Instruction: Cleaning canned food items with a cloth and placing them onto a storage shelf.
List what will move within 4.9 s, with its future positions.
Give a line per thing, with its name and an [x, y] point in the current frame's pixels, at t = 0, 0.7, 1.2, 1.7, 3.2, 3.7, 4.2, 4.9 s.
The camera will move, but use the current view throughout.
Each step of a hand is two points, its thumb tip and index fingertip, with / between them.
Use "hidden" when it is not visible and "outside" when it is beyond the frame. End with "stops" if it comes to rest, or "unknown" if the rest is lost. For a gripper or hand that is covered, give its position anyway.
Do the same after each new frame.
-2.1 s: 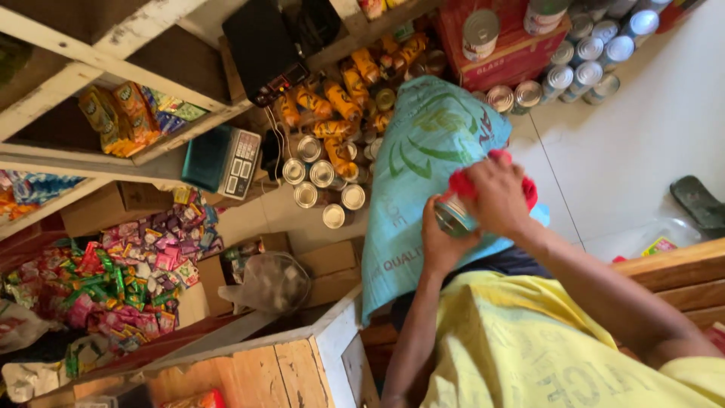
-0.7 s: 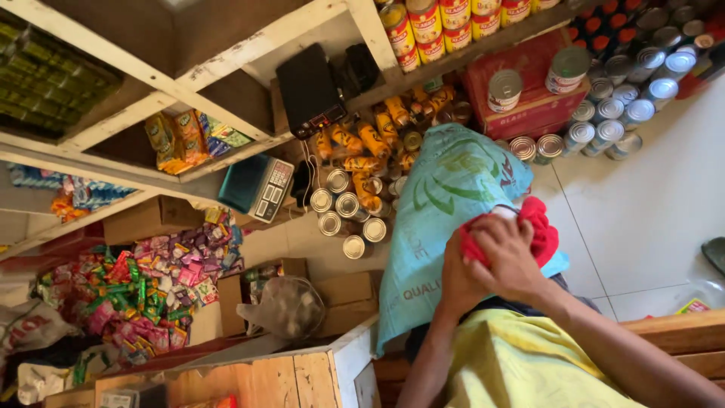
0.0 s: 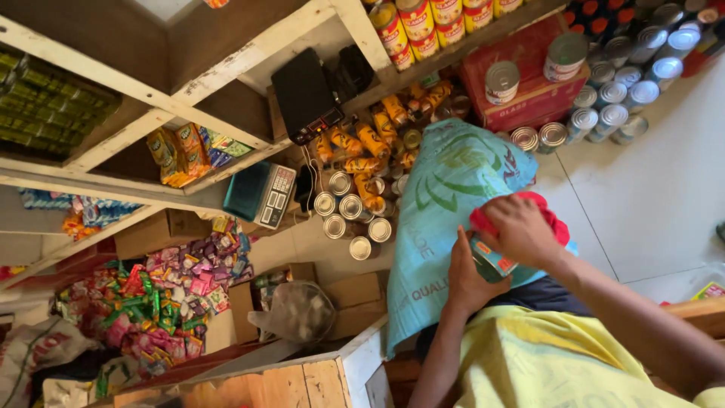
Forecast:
food can with blue and yellow label: [494, 253] [484, 263] [497, 248] [436, 278] [429, 279] [424, 254] [426, 260] [439, 266]
red cloth: [528, 220] [490, 233] [501, 202] [457, 226] [448, 226] [450, 217] [454, 222] [452, 210]
left hand: [511, 281]/[458, 227] [511, 282]/[473, 232] [514, 273]/[476, 234] [450, 296]/[411, 264] [449, 300]/[402, 269] [441, 291]/[405, 255] [451, 284]/[405, 255] [457, 283]/[410, 256]
right hand: [484, 231]/[485, 215] [480, 261]/[486, 231] [494, 216]/[507, 195] [429, 265]/[433, 241] [414, 276]/[426, 265] [431, 238]/[438, 213] [422, 277]/[431, 258] [427, 238]/[435, 221]

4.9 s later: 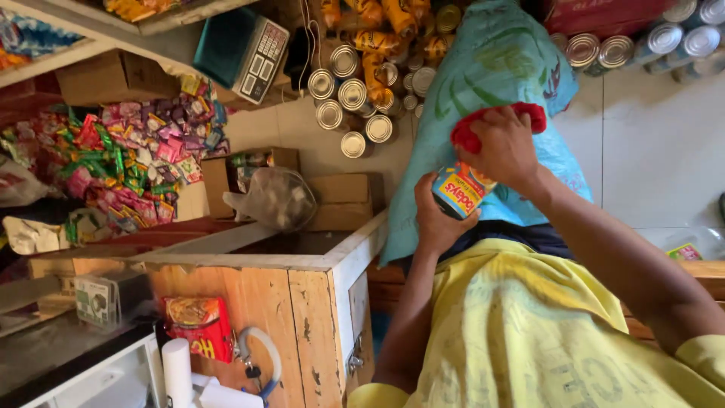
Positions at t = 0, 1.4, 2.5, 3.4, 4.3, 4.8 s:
food can with blue and yellow label: [463, 188] [436, 190] [443, 184] [447, 189] [442, 176] [442, 184]
red cloth: [496, 125] [483, 138] [483, 146] [484, 141] stops
left hand: [478, 209]/[432, 173] [457, 209]/[411, 180] [463, 211]/[402, 171] [469, 212]/[426, 176] [459, 203]/[415, 172] [468, 211]/[420, 176]
right hand: [457, 154]/[471, 136] [444, 183]/[460, 172] [459, 172]/[477, 151] [439, 184]/[452, 170] [437, 193]/[450, 179] [433, 194]/[442, 177]

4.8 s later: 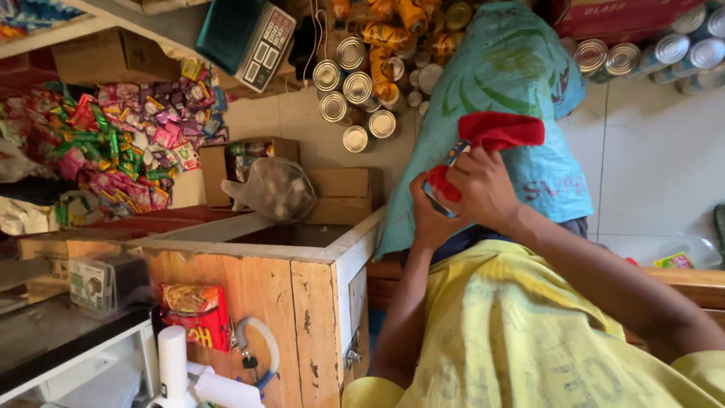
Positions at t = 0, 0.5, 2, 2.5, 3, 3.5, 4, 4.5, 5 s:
food can with blue and yellow label: [449, 181] [460, 170] [457, 182] [454, 183] [446, 176] [448, 187] [456, 183] [453, 184] [445, 172]
red cloth: [494, 138] [500, 132] [492, 141] [498, 164] [493, 157] [469, 158] [494, 165] [494, 160] [486, 156]
left hand: [473, 210]/[427, 171] [462, 206]/[439, 166] [468, 213]/[412, 174] [470, 209]/[435, 154] [463, 201]/[424, 157] stops
right hand: [441, 190]/[450, 174] [501, 122]/[523, 121] [482, 141]/[499, 126] [499, 164]/[510, 148] [448, 218]/[436, 199] [451, 180]/[448, 162] [470, 216]/[460, 198] [463, 205]/[456, 188] [444, 203]/[434, 189]

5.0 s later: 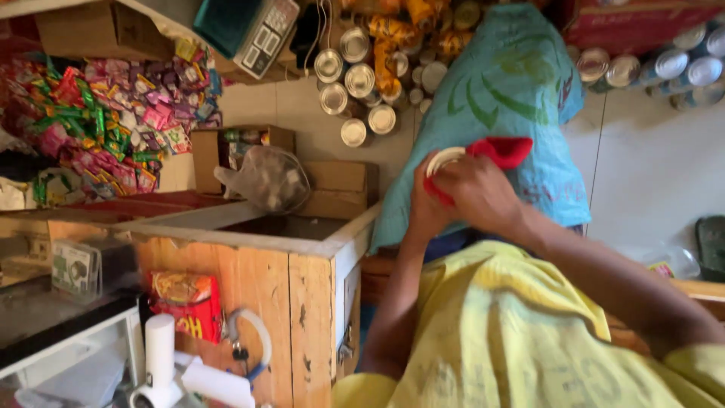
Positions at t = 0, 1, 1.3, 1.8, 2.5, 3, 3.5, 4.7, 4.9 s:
food can with blue and yellow label: [450, 170] [453, 182] [459, 186] [464, 185] [443, 177] [454, 189] [453, 191] [461, 189] [462, 189]
red cloth: [493, 156] [499, 164] [480, 175] [515, 173] [493, 182] [508, 181] [478, 175] [502, 173] [502, 181]
left hand: [469, 198]/[434, 154] [479, 206]/[442, 154] [485, 208]/[441, 156] [414, 183]/[446, 204] [459, 198]/[421, 155] [472, 207]/[426, 160] [473, 213]/[433, 165] stops
right hand: [448, 201]/[439, 187] [448, 196]/[441, 181] [466, 176]/[473, 158] [506, 147]/[502, 152] [480, 174]/[479, 161] [492, 192]/[503, 165] [458, 195]/[453, 165] [493, 210]/[491, 192] [493, 231]/[482, 213]

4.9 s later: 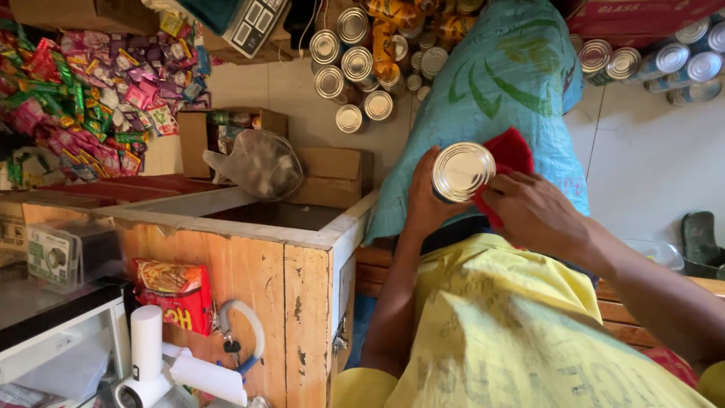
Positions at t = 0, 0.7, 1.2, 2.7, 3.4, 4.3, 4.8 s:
food can with blue and yellow label: [463, 173] [463, 170] [459, 168] [461, 166] [474, 171] [542, 156] [536, 156]
red cloth: [506, 165] [508, 152] [508, 174] [498, 179] [535, 187] [614, 143] [605, 144]
left hand: [473, 202]/[436, 149] [476, 198]/[439, 148] [471, 197]/[433, 146] [474, 193]/[437, 144] [486, 197]/[445, 131] [537, 200]/[515, 137] [533, 200]/[508, 142]
right hand: [494, 217]/[484, 198] [498, 176]/[485, 150] [499, 220]/[475, 190] [481, 178]/[487, 172] [547, 204]/[544, 187] [546, 166]/[567, 161] [552, 168]/[570, 165]

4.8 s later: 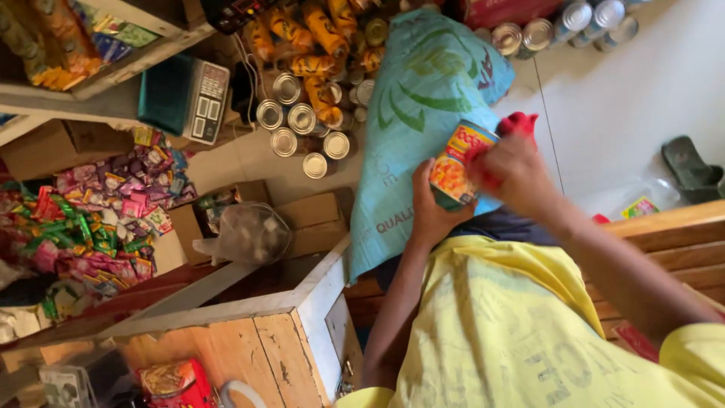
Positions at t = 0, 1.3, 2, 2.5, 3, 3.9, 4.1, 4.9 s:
red cloth: [507, 141] [511, 149] [495, 116] [509, 121] [511, 147] [503, 139] [504, 144] [509, 150]
left hand: [475, 204]/[431, 161] [479, 194]/[431, 148] [482, 192]/[437, 148] [485, 193]/[437, 148] [471, 188]/[429, 146] [475, 189]/[425, 155] [469, 191]/[423, 149] [475, 207]/[437, 158]
right hand: [473, 175]/[486, 168] [463, 167]/[481, 157] [477, 135]/[487, 131] [491, 112]/[501, 111] [496, 133]/[511, 120] [483, 122]/[495, 108] [489, 136]/[500, 121] [476, 134]/[481, 122]

